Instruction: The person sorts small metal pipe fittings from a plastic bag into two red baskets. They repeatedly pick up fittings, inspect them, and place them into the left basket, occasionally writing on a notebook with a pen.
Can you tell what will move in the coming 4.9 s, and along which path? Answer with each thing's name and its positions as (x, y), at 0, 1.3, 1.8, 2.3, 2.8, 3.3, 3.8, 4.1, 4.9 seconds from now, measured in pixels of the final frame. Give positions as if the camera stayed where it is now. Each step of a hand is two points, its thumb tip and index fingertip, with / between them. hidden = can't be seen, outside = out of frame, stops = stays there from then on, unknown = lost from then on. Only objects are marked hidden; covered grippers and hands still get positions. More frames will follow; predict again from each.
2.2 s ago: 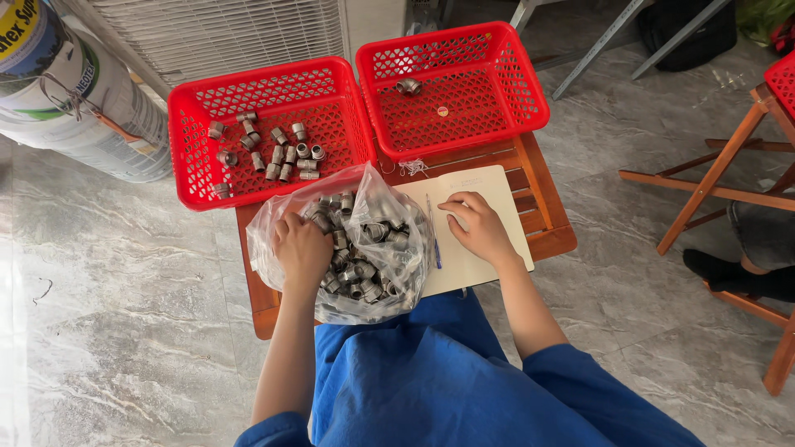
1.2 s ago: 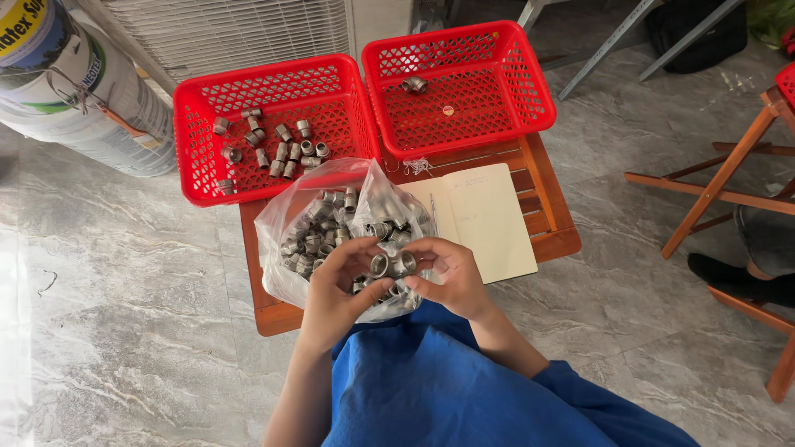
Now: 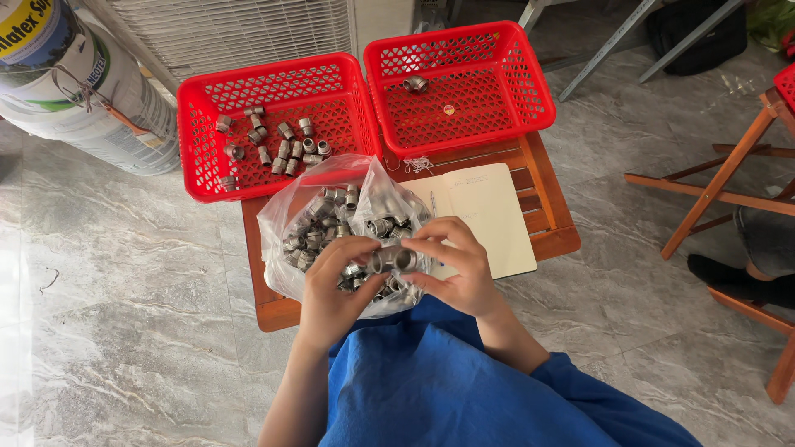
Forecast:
metal elbow pipe fitting: (393, 258) (399, 265) (397, 268) (448, 174) (441, 110) (440, 127) (429, 126) stops
blue and white pen: (434, 209) (434, 209) (434, 209) (434, 209) (434, 209) (434, 209) (434, 209) (421, 246) (430, 249)
left hand: (387, 270)/(378, 248) (387, 285)/(382, 253) (381, 277)/(382, 266) (369, 265)/(366, 250) (354, 273)/(354, 260) (347, 274)/(347, 262) (355, 273)/(356, 264) stops
right hand: (400, 273)/(401, 243) (404, 282)/(404, 247) (406, 288)/(403, 266) (468, 167)/(457, 155) (436, 106)/(433, 90) (442, 119)/(442, 114) (429, 191)/(426, 176) (429, 204)/(439, 184) (452, 214)/(443, 205)

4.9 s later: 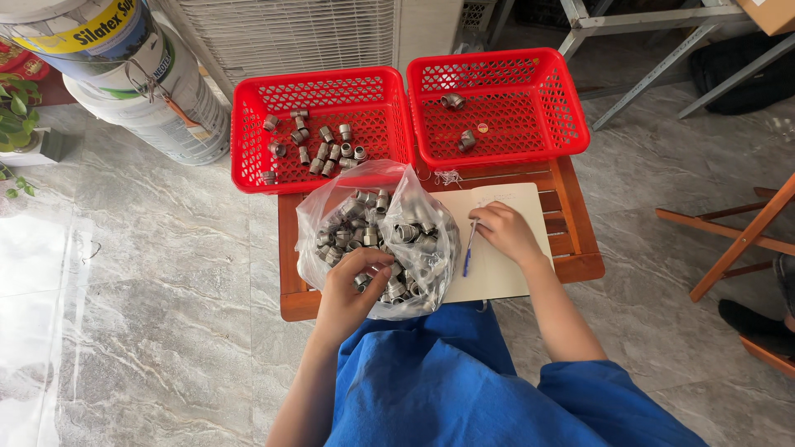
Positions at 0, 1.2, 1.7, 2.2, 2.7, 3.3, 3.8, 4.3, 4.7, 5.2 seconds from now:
straight threaded metal fitting: hidden hidden hidden hidden hidden hidden hidden hidden (354, 255) (382, 254)
blue and white pen: (470, 245) (549, 226) (541, 237) (539, 239) (545, 242) (538, 240) (544, 241) (495, 227) (463, 217) (465, 221)
left hand: (389, 268)/(392, 260) (393, 258)/(396, 255) (393, 258)/(396, 257) (392, 257)/(396, 255) (392, 257)/(395, 254) (391, 257)/(395, 255) (391, 256)/(395, 254) (356, 236)/(359, 230) (369, 250)/(369, 239) (384, 266)/(385, 246)
right hand: (479, 226)/(471, 217) (520, 218)/(526, 219) (520, 228)/(522, 232) (517, 226)/(521, 233) (521, 229)/(522, 238) (517, 228)/(517, 237) (523, 225)/(523, 234) (484, 215)/(484, 205) (480, 223)/(465, 213) (460, 225)/(453, 214)

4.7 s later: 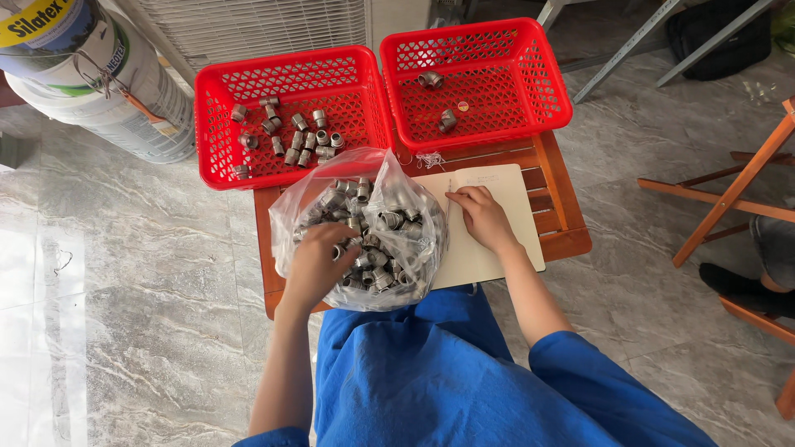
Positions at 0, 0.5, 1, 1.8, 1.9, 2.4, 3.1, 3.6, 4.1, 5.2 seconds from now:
straight threaded metal fitting: (338, 251) (366, 250) (404, 248) (407, 250) (408, 250) (403, 261) (325, 219) (249, 148) (270, 140) (270, 140)
blue and white pen: (448, 205) (450, 213) (450, 213) (450, 213) (450, 213) (450, 213) (450, 213) (450, 213) (446, 216) (541, 211)
left hand: (353, 245)/(353, 233) (371, 260)/(370, 240) (395, 261)/(393, 241) (403, 264)/(394, 243) (403, 263)/(396, 247) (409, 270)/(402, 254) (335, 231)/(330, 222) (254, 152)/(251, 141) (284, 221)/(299, 207) (409, 261)/(414, 258)
right hand: (467, 207)/(451, 198) (447, 212)/(438, 201) (409, 257)/(409, 226) (413, 262)/(414, 235) (415, 261)/(413, 233) (408, 262)/(404, 238) (414, 262)/(407, 237) (470, 230)/(466, 224) (440, 200)/(464, 178) (535, 190)/(527, 180)

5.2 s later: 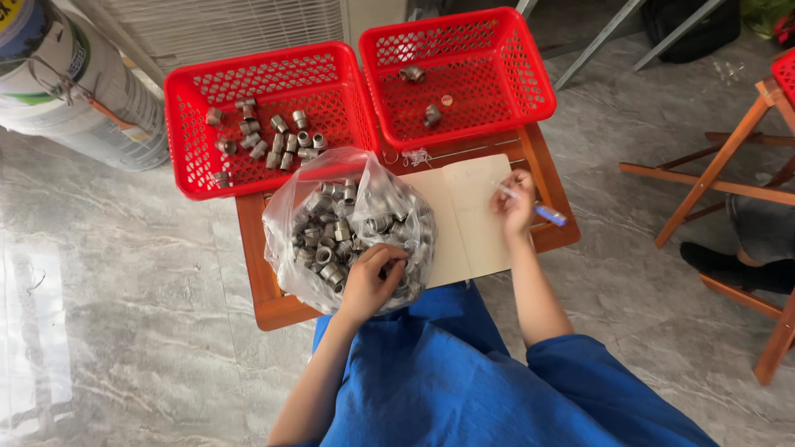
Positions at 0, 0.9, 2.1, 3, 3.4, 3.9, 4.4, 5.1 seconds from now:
blue and white pen: (533, 206) (526, 225) (524, 230) (517, 225) (444, 233) (425, 233) stops
left hand: (402, 262)/(406, 258) (400, 261)/(405, 258) (399, 262)/(406, 259) (389, 262)/(395, 260) (313, 244)/(314, 236) (326, 265)/(331, 256) (317, 266)/(330, 256) (379, 272)/(377, 251)
right hand: (523, 182)/(515, 172) (501, 209)/(499, 213) (500, 213)/(496, 216) (504, 195)/(506, 187) (457, 211)/(442, 200) (450, 212)/(440, 202) (425, 224)/(412, 220) (394, 269)/(392, 244)

